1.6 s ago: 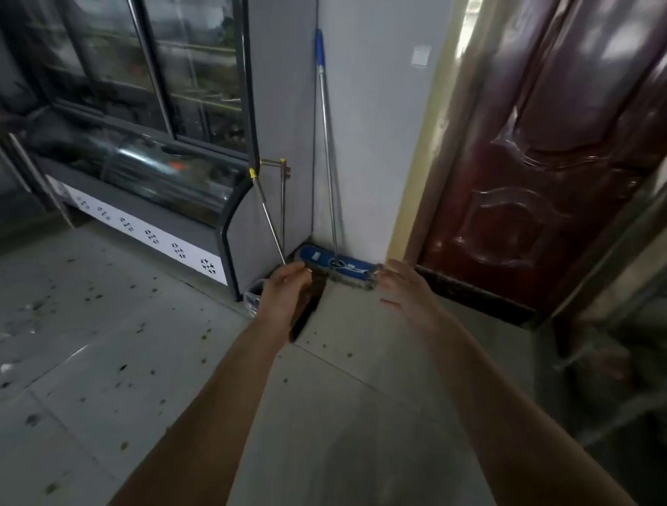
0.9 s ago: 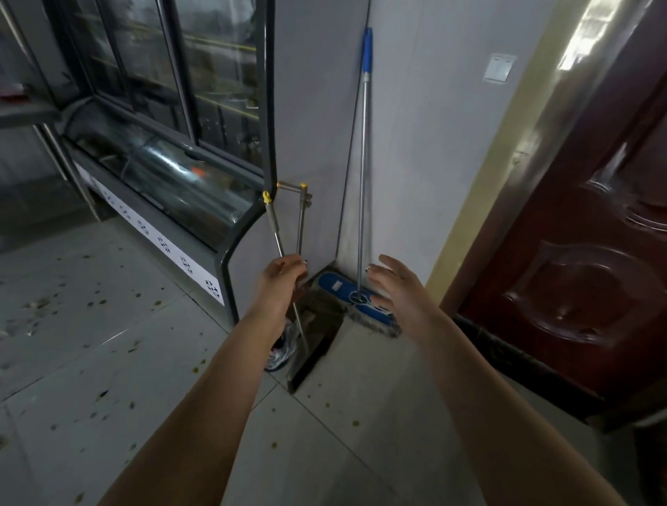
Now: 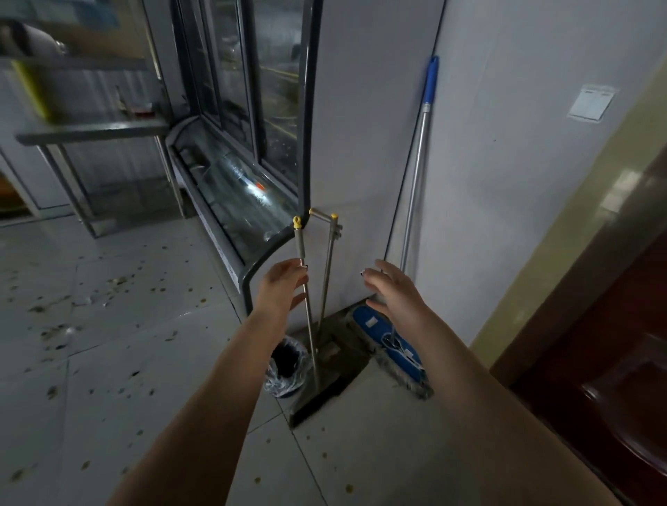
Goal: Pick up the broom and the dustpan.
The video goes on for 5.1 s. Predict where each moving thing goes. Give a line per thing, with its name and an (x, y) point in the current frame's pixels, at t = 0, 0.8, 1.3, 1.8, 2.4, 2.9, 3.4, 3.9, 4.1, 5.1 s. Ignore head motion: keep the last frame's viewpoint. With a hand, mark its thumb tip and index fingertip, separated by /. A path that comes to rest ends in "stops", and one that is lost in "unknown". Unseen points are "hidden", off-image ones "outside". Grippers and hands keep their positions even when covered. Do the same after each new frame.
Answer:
grey broom with yellow loop: (311, 329) (311, 329) (311, 329) (311, 329) (311, 329) (311, 329) (308, 313) (318, 310) (330, 301) (363, 298)
grey long-handled dustpan: (338, 349) (338, 349) (338, 349) (338, 349) (338, 349) (338, 349) (338, 349) (338, 349) (338, 349) (345, 264)
left hand: (306, 269)/(304, 262) (319, 258)/(316, 252) (296, 235)/(296, 232) (292, 226)/(292, 225) (303, 224)/(300, 226) (291, 244)/(289, 244) (286, 247)/(284, 247) (298, 233)/(296, 232) (311, 221)/(309, 217) (334, 227)/(327, 225)
right hand: (362, 272)/(373, 260) (364, 262)/(369, 251) (332, 239)/(334, 235) (327, 227)/(330, 226) (316, 226)/(317, 228) (301, 238)/(302, 243) (299, 239)/(299, 245) (308, 232)/(307, 240) (323, 221)/(323, 231) (353, 215)/(354, 223)

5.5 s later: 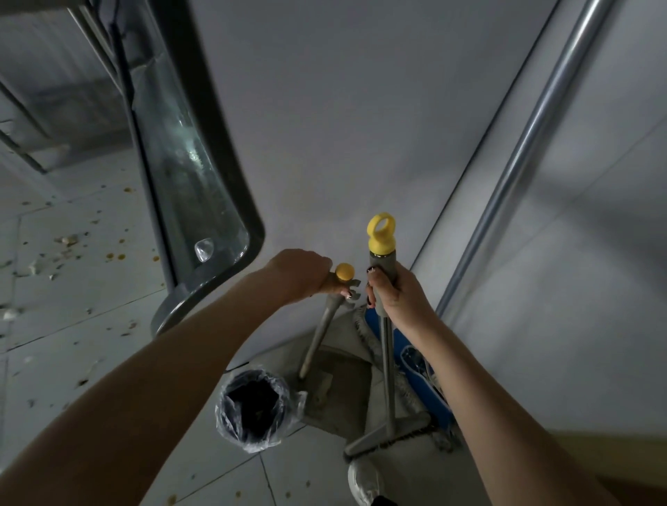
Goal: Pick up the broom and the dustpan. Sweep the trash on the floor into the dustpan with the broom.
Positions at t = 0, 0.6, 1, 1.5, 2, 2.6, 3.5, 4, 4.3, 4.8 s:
grey broom with yellow loop: (387, 344) (415, 339) (428, 347) (474, 461) outside outside outside outside outside outside
grey long-handled dustpan: (333, 388) (361, 395) outside outside hidden hidden hidden hidden hidden hidden
left hand: (351, 286)/(317, 279) (357, 269)/(345, 299) (330, 309)/(324, 351) outside unknown
right hand: (366, 270)/(367, 282) (414, 256)/(413, 269) (432, 289)/(442, 314) outside unknown

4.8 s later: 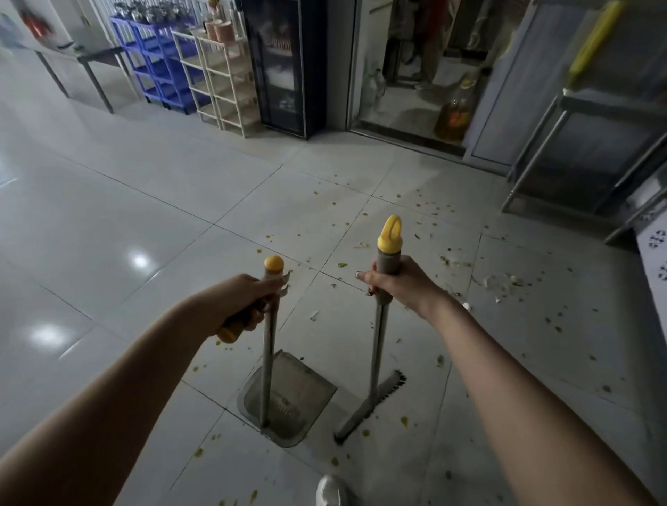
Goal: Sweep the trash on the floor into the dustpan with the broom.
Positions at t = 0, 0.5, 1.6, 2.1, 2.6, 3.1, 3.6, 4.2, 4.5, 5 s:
grey broom with yellow loop: (379, 332) (340, 248) (337, 245) (343, 254) (351, 269) (342, 255) (337, 250) (371, 251) (355, 244) (322, 266)
grey long-handled dustpan: (285, 396) (268, 288) (270, 235) (275, 237) (277, 239) (264, 216) (265, 197) (269, 203) (261, 208) (250, 216)
left hand: (287, 279)/(278, 306) (274, 211)/(264, 229) (284, 201)/(278, 214) (287, 205)/(282, 221) (286, 208)/(280, 221) (267, 182)/(258, 192) (271, 179)/(259, 186) (280, 185)/(268, 186) (273, 188)/(261, 189) (264, 197)/(252, 197)
right hand: (355, 275)/(371, 281) (335, 221)/(340, 220) (362, 229)/(350, 232) (350, 252)/(353, 256) (357, 276)/(362, 272) (352, 262)/(357, 259) (343, 253)/(349, 252) (382, 253)/(387, 251) (361, 243)/(358, 246) (327, 259)/(324, 269)

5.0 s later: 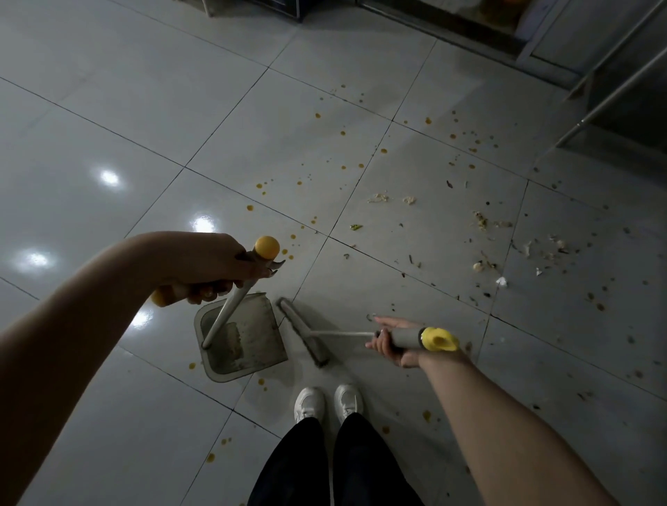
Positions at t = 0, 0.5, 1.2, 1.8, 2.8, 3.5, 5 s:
grey broom with yellow loop: (360, 334) (356, 352) (441, 328) (518, 282) (483, 222) (480, 182) (452, 129)
grey long-handled dustpan: (240, 337) (237, 351) (356, 310) (433, 259) (428, 176) (434, 150) (451, 93)
left hand: (262, 274)/(238, 289) (263, 290)/(238, 307) (358, 252)/(338, 270) (431, 207)/(410, 219) (431, 141)/(411, 144) (433, 118)/(413, 117) (480, 78)/(457, 91)
right hand: (367, 320)/(365, 343) (370, 361)/(370, 360) (455, 335)/(469, 340) (532, 294)/(549, 298) (490, 229)/(500, 231) (485, 189)/(496, 191) (458, 133)/(463, 135)

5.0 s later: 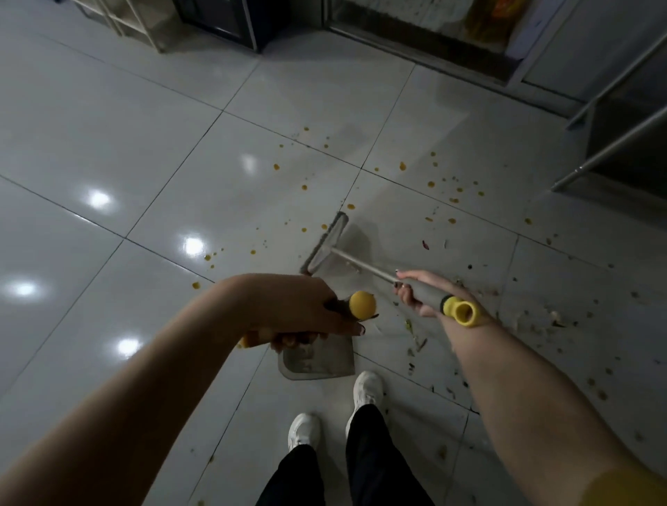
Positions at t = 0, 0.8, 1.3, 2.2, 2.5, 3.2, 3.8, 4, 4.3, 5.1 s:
grey broom with yellow loop: (384, 274) (505, 303) (501, 325) (496, 378) (573, 420) (590, 448) (616, 323) (591, 251) (535, 204) (602, 270)
grey long-handled dustpan: (316, 353) (442, 295) (376, 293) (444, 251) (499, 272) (574, 334) (565, 250) (531, 187) (501, 139) (538, 142)
food scraps and paper bits: (490, 318) (490, 318) (490, 318) (472, 325) (489, 332) (487, 335) (487, 335) (487, 335) (487, 335) (527, 313)
left hand: (363, 326)/(332, 338) (469, 285)/(439, 283) (428, 260)/(383, 261) (511, 249)/(500, 259) (560, 247)/(548, 268) (634, 281)/(624, 301) (621, 186)/(607, 201) (593, 136)/(574, 146) (563, 96)/(544, 101) (617, 108)/(593, 110)
right hand: (393, 277)/(396, 287) (519, 308)/(524, 316) (514, 335)/(512, 339) (512, 390)/(520, 406) (590, 435)/(600, 453) (611, 467)/(629, 487) (631, 338)/(642, 350) (598, 258)/(603, 267) (543, 210)/(546, 213) (616, 273)/(621, 276)

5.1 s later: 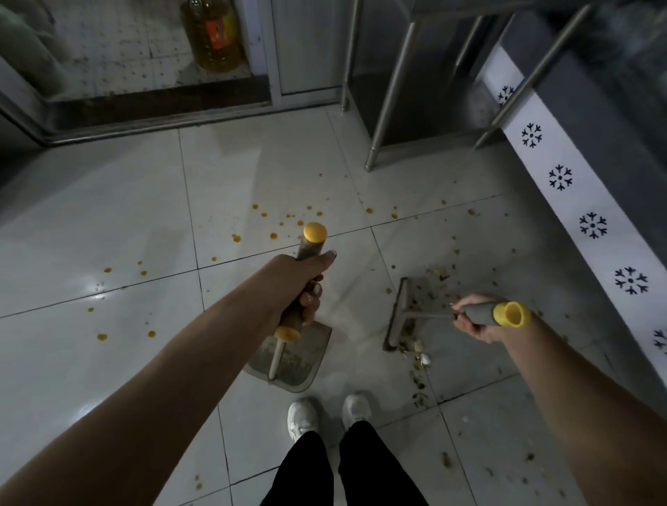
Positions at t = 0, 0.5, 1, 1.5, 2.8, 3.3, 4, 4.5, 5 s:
grey broom with yellow loop: (440, 315) (429, 279) (498, 340) (543, 341) (584, 312) (564, 277) (576, 329) (541, 330) (552, 440)
grey long-handled dustpan: (289, 353) (373, 306) (417, 346) (461, 382) (569, 360) (566, 337) (565, 360) (562, 365) outside
food scraps and paper bits: (419, 339) (439, 330) (457, 352) (487, 371) (548, 340) (548, 340) (590, 364) (623, 370) (634, 502)
left hand: (338, 253)/(317, 278) (412, 232)/(396, 251) (473, 261)/(456, 279) (519, 294)/(502, 314) (592, 284)/(584, 304) (578, 269)/(568, 286) (591, 284)/(581, 299) (578, 297)/(564, 315) (597, 420)/(581, 444)
right hand: (450, 310)/(455, 316) (442, 280)/(445, 288) (508, 343)/(513, 353) (552, 341)/(564, 356) (594, 325)/(597, 330) (562, 287)/(570, 294) (592, 336)/(604, 342) (554, 351)/(553, 343) (581, 478)/(582, 471)

